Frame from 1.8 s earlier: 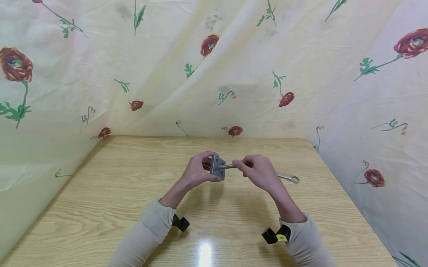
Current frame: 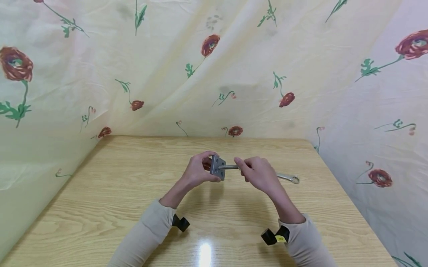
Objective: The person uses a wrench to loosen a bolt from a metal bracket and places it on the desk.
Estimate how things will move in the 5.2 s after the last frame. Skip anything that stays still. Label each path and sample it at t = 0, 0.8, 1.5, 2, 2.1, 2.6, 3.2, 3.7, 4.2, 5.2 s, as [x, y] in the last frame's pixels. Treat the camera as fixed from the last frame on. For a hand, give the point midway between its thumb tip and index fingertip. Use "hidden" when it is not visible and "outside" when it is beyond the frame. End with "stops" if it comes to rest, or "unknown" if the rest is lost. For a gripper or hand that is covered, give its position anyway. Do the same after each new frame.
gray metal bracket with holes: [217, 167] [217, 167] [216, 166] [217, 167] [217, 167] [216, 167] [216, 166] [216, 165] [209, 157] [190, 152]
silver hex bolt: [231, 167] [231, 166] [231, 166] [231, 166] [231, 166] [231, 166] [231, 166] [232, 165] [230, 156] [221, 159]
left hand: [227, 168] [227, 168] [226, 167] [226, 168] [226, 168] [226, 168] [226, 167] [226, 166] [218, 158] [198, 151]
right hand: [246, 168] [243, 167] [244, 167] [248, 163] [247, 167] [244, 169] [244, 169] [246, 168] [244, 158] [235, 160]

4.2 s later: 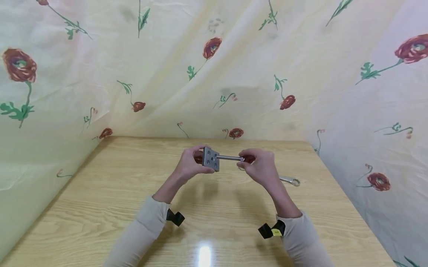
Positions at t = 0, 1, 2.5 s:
gray metal bracket with holes: [210, 159] [191, 153] [188, 165]
silver hex bolt: [231, 158] [222, 161] [216, 168]
left hand: [220, 160] [199, 152] [195, 166]
right hand: [245, 159] [236, 162] [229, 169]

